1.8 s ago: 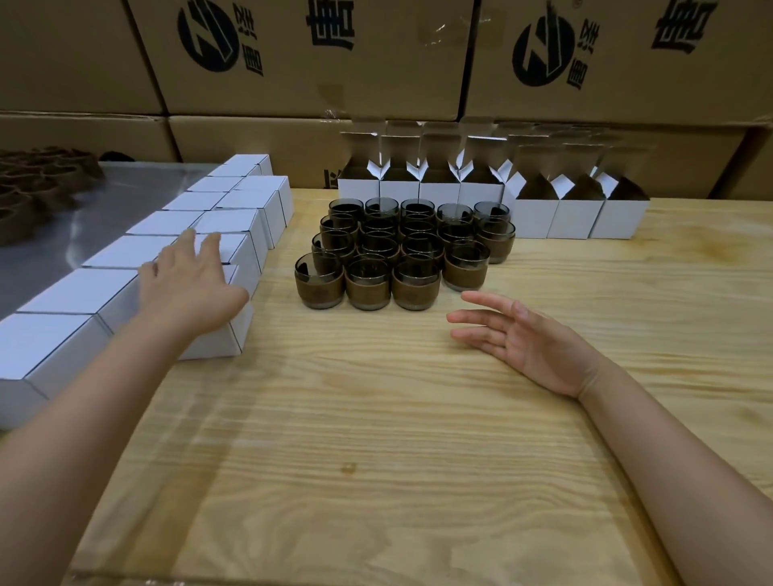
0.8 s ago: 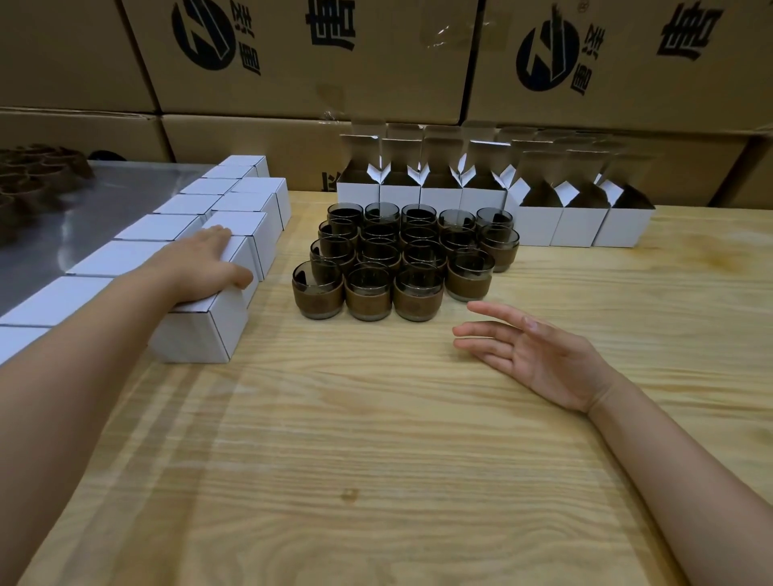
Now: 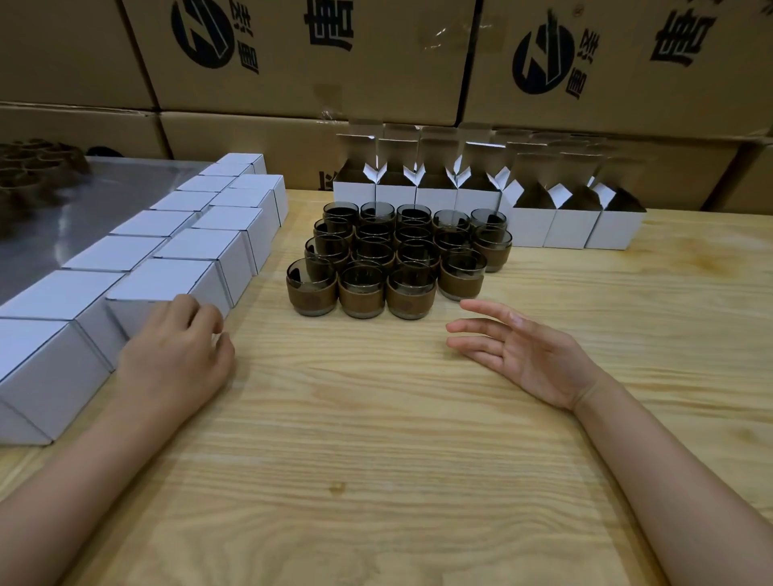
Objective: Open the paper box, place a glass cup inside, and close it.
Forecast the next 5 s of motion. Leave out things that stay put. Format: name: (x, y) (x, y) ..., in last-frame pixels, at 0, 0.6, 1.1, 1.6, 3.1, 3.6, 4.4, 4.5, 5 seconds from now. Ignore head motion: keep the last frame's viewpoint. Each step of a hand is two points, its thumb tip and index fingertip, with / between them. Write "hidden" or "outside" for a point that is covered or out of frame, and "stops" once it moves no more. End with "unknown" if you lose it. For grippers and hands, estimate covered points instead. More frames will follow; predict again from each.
closed white paper box: (167, 294) (215, 239) (220, 246) stops
closed white paper box: (208, 256) (244, 212) stops
white paper box with tuck lid: (527, 224) (527, 224) (527, 224) (527, 224) (516, 224) (465, 315) (472, 342) (469, 344) (488, 349)
left hand: (217, 333)/(206, 334) (244, 288)/(245, 272) (318, 261)/(325, 258) (434, 336)/(444, 339) (444, 301)/(433, 284) (453, 311)/(429, 289) (443, 312)/(438, 284) (441, 311)/(438, 283) (441, 324)/(440, 297)
right hand: (496, 316)/(456, 305) (496, 316)/(456, 304) (496, 313)/(455, 303) (513, 296)/(484, 287) (526, 236)/(531, 221) (452, 335)/(466, 333) (529, 312)/(525, 318) (520, 320)/(507, 302) (539, 318)/(507, 277)

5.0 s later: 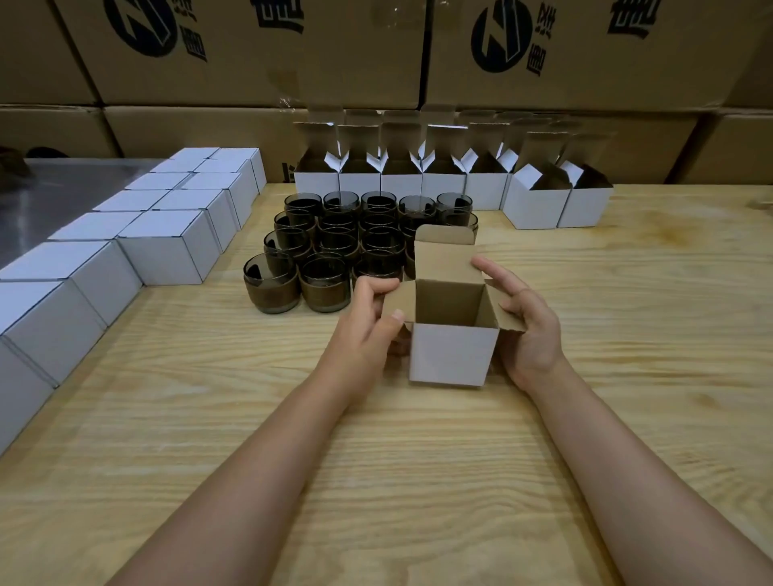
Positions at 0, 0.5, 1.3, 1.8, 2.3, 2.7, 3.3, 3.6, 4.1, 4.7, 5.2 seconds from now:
white paper box with tuck lid: (453, 335) (458, 337) (449, 343) (455, 338) (445, 327) (443, 327) (443, 326) (442, 323) stops
smoked glass cup with brown sleeve: (378, 267) (378, 267) (372, 282) (377, 219) (447, 284) (438, 304) (436, 300) (436, 300) hidden hidden hidden
left hand: (400, 312)/(400, 285) (455, 363)/(428, 276) (453, 361)/(424, 272) (447, 363)/(425, 276) (441, 350)/(413, 268) (442, 350)/(412, 267) (442, 349)/(412, 266) (440, 341)/(384, 256) (441, 342)/(429, 282) (442, 342)/(422, 277) (437, 340)/(401, 295)
right hand: (502, 299)/(469, 260) (494, 288)/(476, 267) (350, 279)/(372, 244) (351, 197)/(376, 184) (422, 278)/(444, 251) (415, 317)/(453, 298) (521, 283)/(533, 267) (466, 285)/(470, 266) (466, 284)/(479, 249) (453, 304)/(469, 283) (448, 310)/(463, 291)

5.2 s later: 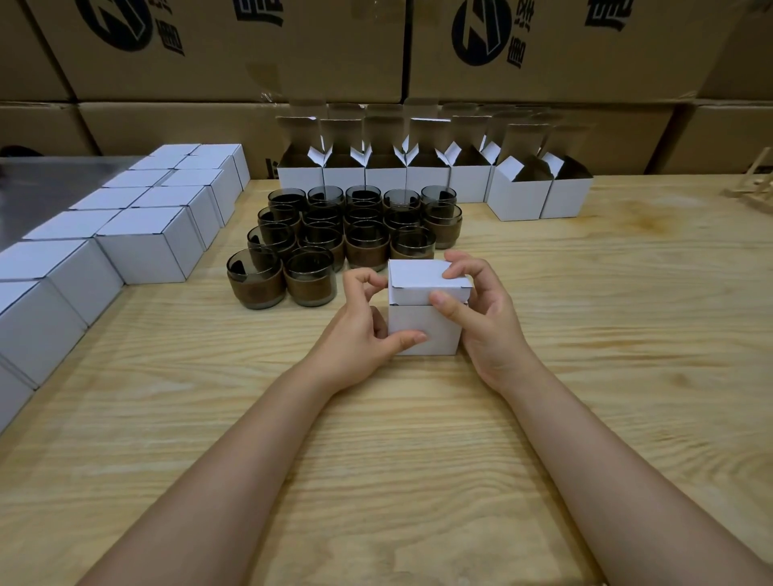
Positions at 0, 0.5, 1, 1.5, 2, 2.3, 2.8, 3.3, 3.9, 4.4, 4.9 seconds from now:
white paper box with tuck lid: (426, 309) (425, 308) (405, 308) (193, 340) (122, 281) (129, 272) (120, 277) stops
white paper box with tuck lid: (519, 192) (519, 192) (519, 192) (519, 192) (519, 192) (519, 192) (519, 192) (519, 192) (509, 185) (464, 227) (416, 291)
left hand: (423, 330)/(385, 286) (426, 326)/(405, 298) (446, 327)/(407, 300) (217, 339)/(178, 338) (142, 292)/(102, 270) (151, 285)/(111, 267) (423, 328)/(414, 336) (427, 332)/(414, 338) (429, 333)/(415, 333) (448, 346)/(407, 264) (425, 323)/(392, 272)
right hand: (432, 299)/(445, 281) (452, 300)/(444, 295) (435, 305)/(419, 269) (452, 286)/(428, 275) (450, 285)/(425, 278) (450, 285)/(424, 278) (444, 287)/(427, 279) (517, 212)/(508, 220) (516, 191)/(519, 201) (466, 244)/(477, 251) (407, 306)/(421, 320)

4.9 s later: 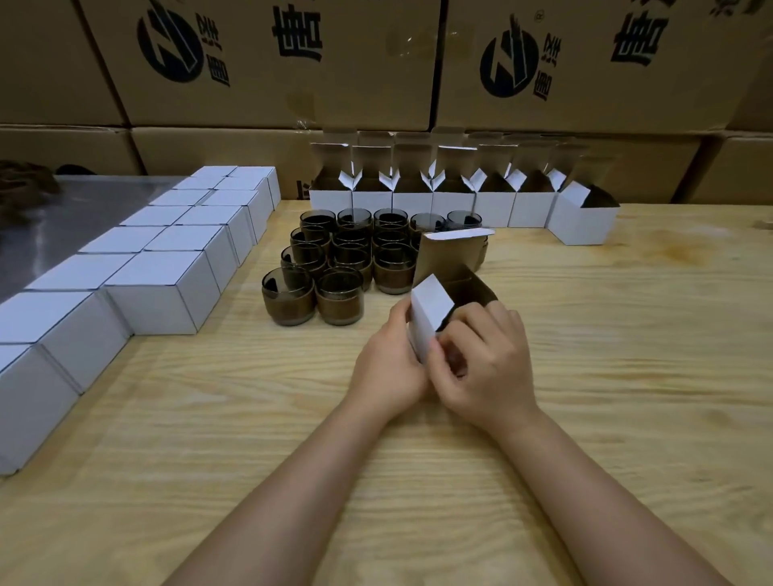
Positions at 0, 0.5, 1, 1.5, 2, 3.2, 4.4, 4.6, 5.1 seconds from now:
white paper box with tuck lid: (451, 317) (462, 335) (465, 342) (464, 350) (464, 348) (466, 326) (465, 357) stops
smoked glass cup with brown sleeve: (339, 296) (339, 296) (339, 296) (339, 296) (339, 296) (333, 299) (463, 283) (469, 317) (462, 330)
left hand: (453, 347)/(421, 295) (468, 369)/(424, 299) (468, 378)/(431, 305) (477, 351)/(446, 271) (447, 337)/(411, 301) (415, 339)/(422, 339) (450, 337)/(433, 288) stops
right hand: (437, 330)/(450, 344) (516, 289)/(504, 290) (503, 312)/(479, 268) (502, 317)/(466, 280) (505, 315)/(472, 279) (327, 288)/(338, 295) (470, 279)/(425, 251) (465, 320)/(427, 293) (468, 348)/(423, 316)

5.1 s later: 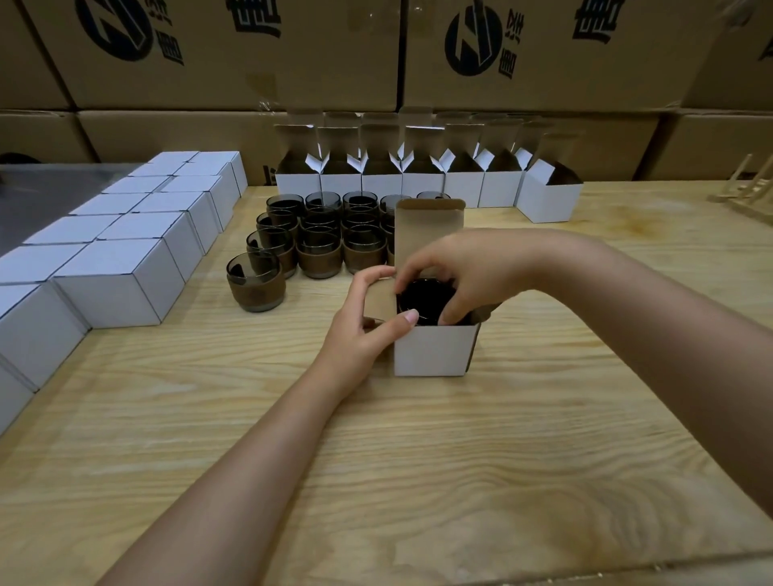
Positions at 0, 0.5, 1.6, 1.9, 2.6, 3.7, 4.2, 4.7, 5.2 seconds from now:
white paper box with tuck lid: (434, 333) (434, 334) (433, 328) (434, 327) (437, 324) (433, 322) (375, 331) (135, 342) (90, 323)
left hand: (417, 313)/(400, 269) (418, 314)/(401, 271) (414, 303)/(423, 288) (413, 302)/(423, 283) (413, 306)/(396, 301) (410, 313)/(430, 301) (396, 342)/(372, 335) (146, 335)/(118, 330) (98, 321)/(75, 309)
right hand: (436, 324)/(391, 295) (436, 291)/(391, 253) (455, 286)/(451, 253) (466, 277)/(449, 269) (459, 307)/(459, 289) (463, 300)/(448, 263) (463, 296)/(434, 277) (458, 300)/(434, 282) (462, 299)/(434, 284)

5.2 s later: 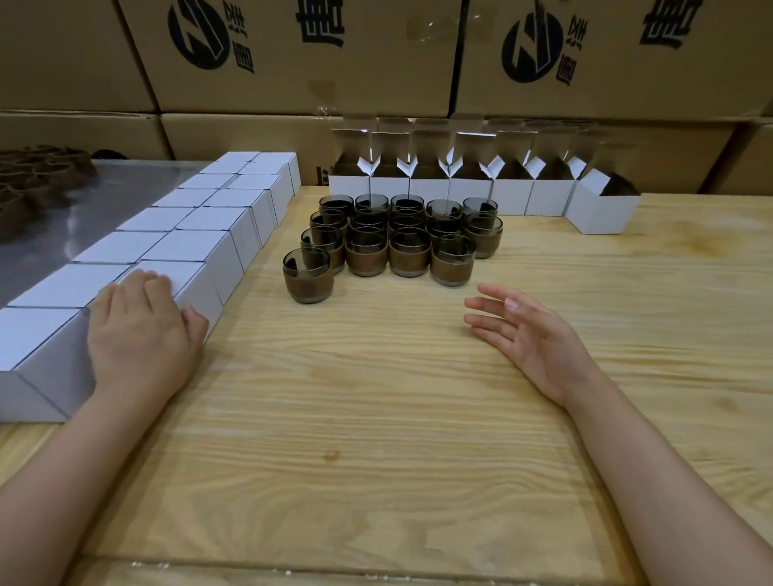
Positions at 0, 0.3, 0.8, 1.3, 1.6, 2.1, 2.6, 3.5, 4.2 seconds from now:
white paper box with tuck lid: (167, 302) (197, 258) stops
white paper box with tuck lid: (603, 204) (603, 204) (603, 204) (597, 200) (593, 203) (569, 220) (473, 304) (482, 322) (481, 323)
left hand: (176, 300)/(157, 289) (322, 283)/(291, 243) (455, 333)/(449, 311) (459, 329)/(455, 312) (459, 339)/(453, 331) (498, 339)/(447, 283) (468, 336)/(439, 263) (468, 292)/(446, 272) (456, 299)/(444, 272)
right hand: (504, 305)/(477, 289) (504, 303)/(477, 288) (510, 289)/(498, 279) (599, 214)/(625, 186) (605, 206)/(607, 200) (569, 221)/(572, 221) (456, 319)/(461, 315) (530, 298)/(515, 291) (530, 296)/(500, 263)

